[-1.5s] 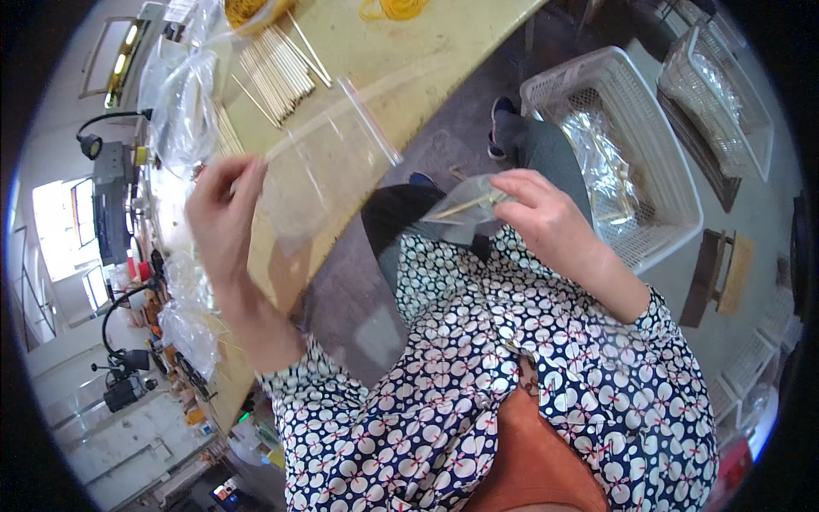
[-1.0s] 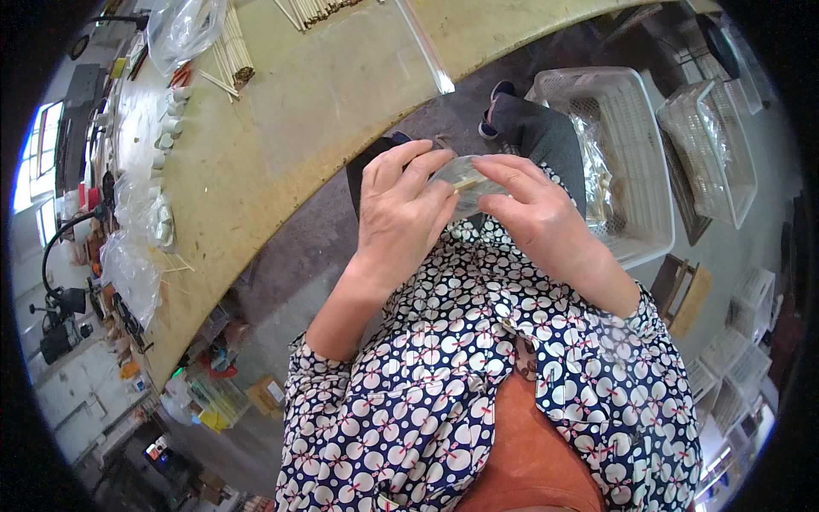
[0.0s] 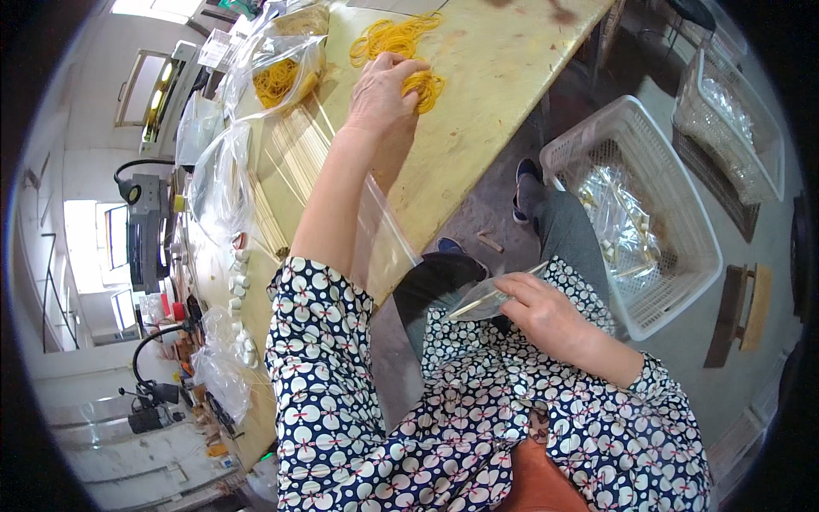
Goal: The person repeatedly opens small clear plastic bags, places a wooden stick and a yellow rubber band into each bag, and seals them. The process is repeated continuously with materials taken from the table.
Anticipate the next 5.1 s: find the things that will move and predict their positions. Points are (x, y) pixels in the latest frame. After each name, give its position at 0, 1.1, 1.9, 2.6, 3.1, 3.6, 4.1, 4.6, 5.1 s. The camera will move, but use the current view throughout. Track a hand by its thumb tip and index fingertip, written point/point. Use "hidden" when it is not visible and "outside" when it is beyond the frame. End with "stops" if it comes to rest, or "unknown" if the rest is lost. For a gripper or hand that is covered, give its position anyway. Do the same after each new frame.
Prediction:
clear zip bag: (489, 298) (483, 300) (482, 301) (466, 302) (459, 317) (479, 305) (500, 314) (598, 264) hidden
clear zip bag: (379, 243) (379, 243) (379, 243) (379, 243) (379, 243) (379, 243) (379, 243) (379, 243) (356, 268)
long thick wooden stick: (476, 303) (478, 305) (480, 305) (465, 306) (450, 333) (498, 315) (544, 296) (584, 278) hidden
small bunch of yellow rubber bands: (420, 87) (383, 144) (435, 235) (476, 307) (465, 328) hidden hidden hidden hidden
left hand: (413, 85)/(421, 64) (363, 146)/(378, 132) (430, 253)/(436, 223) (443, 331)/(429, 298) (410, 323)/(419, 322) (479, 298)/(473, 291) (495, 311)/(494, 313) (483, 319)/(483, 316) (408, 285)/(399, 266)
right hand: (513, 318)/(513, 308) (514, 312)/(509, 303) (519, 309)/(512, 302) (507, 309)/(498, 305) (504, 283)/(497, 272) (498, 290)/(493, 285) (514, 303)/(518, 297) (662, 239)/(655, 236) (563, 263)/(558, 260)

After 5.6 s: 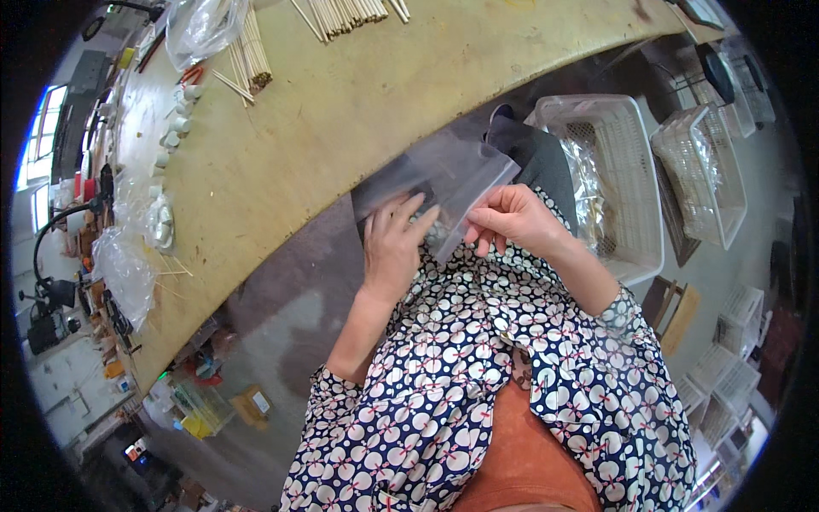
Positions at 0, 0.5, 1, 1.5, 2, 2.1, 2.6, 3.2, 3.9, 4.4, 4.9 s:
clear zip bag: (438, 189) (491, 189) (465, 204) (421, 209) (421, 216) (425, 216) (433, 219) (427, 195) (456, 212) (454, 201) (450, 199)
small white plastic caps: hidden hidden hidden (142, 172) (158, 156) (161, 153) (173, 142) (397, 189) (479, 216) (483, 199) (488, 196)
short thin wooden stick: hidden hidden hidden (232, 84) (232, 84) (232, 84) (232, 84) (232, 84) (238, 98) (219, 103) (449, 202)
left hand: (416, 228)/(433, 206) (452, 213)/(451, 218) (447, 228)/(442, 224) (354, 220)/(350, 205) (190, 128)/(174, 110) (192, 130)/(175, 115) (196, 142)/(178, 130) (381, 195)/(375, 161) (222, 83)/(219, 98) (207, 102)/(206, 102) (396, 153)/(387, 139)
right hand: (469, 208)/(467, 222) (462, 213)/(468, 230) (477, 200)/(477, 211) (473, 206)/(461, 198) (478, 225)/(470, 217) (480, 227)/(472, 220) (483, 225)/(466, 218) (464, 217)/(466, 209) (489, 232)/(493, 228) (494, 224)/(494, 215) (494, 225)/(494, 215)

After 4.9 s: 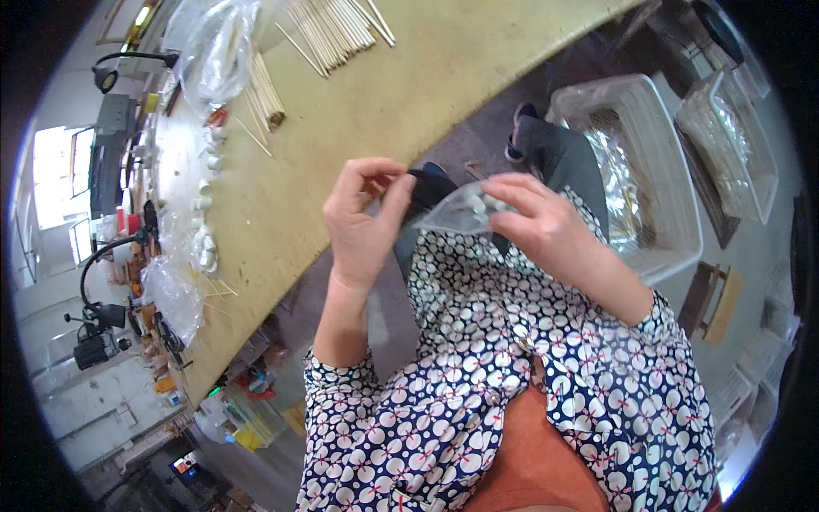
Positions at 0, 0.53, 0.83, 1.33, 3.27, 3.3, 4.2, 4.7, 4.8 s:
clear zip bag: (458, 211) (482, 213) (481, 210) (473, 205) (477, 223) (478, 221) (466, 220) (496, 203) (501, 202)
small white plastic caps: (484, 206) (503, 197) (512, 195) (510, 198) hidden hidden (468, 220) (505, 203) (512, 199)
short thin wooden stick: (461, 214) (480, 207) (488, 199) (482, 202) hidden hidden hidden hidden hidden
long thin wooden sticks: hidden hidden (296, 52) (324, 83) (412, 212) (413, 212) (465, 222) (489, 200) (495, 199)
left hand: (405, 173)/(395, 161) (304, 38)/(296, 55) (296, 41)/(295, 49) (319, 79)/(316, 78) (354, 210)/(357, 203) (355, 212)/(356, 205) (430, 245)/(428, 230) (391, 43)/(372, 51) (382, 33)/(358, 40)
right hand: (509, 231)/(508, 222) (522, 234)/(524, 226) (525, 232)/(525, 224) (519, 222)/(518, 215) (520, 232)/(517, 228) (519, 230)/(517, 225) (514, 241)/(508, 229) (534, 221)/(526, 209) (534, 222)/(528, 211)

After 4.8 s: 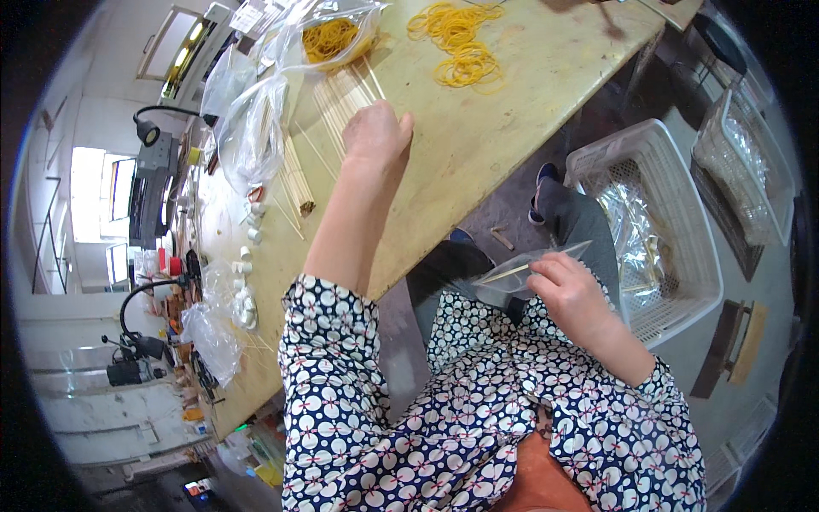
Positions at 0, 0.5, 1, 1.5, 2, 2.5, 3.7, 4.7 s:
clear zip bag: (512, 275) (512, 270) (512, 274) (500, 291) (510, 283) (506, 283) (482, 285) (485, 289)
small white plastic caps: (515, 277) (533, 265) (525, 266) (503, 284) hidden hidden (498, 284) (495, 289)
long thick wooden stick: (375, 81) (392, 83) (426, 313) (465, 300) (500, 288) (516, 276) hidden hidden
small bunch of yellow rubber bands: hidden hidden hidden hidden (460, 72) (446, 78) (472, 287) (473, 292)
left hand: (404, 119)/(383, 124) (363, 125)/(355, 135) (368, 334)/(362, 333) (463, 295)/(468, 284) (436, 112)/(433, 101) (446, 63)/(441, 64) (451, 265)/(464, 266) (468, 279)/(480, 278)
right hand: (542, 292)/(536, 282) (546, 286)/(544, 277) (550, 290)/(545, 282) (534, 308)/(529, 299) (527, 310)/(528, 300) (533, 305)/(532, 295) (510, 302)/(510, 296) (513, 305)/(511, 298)

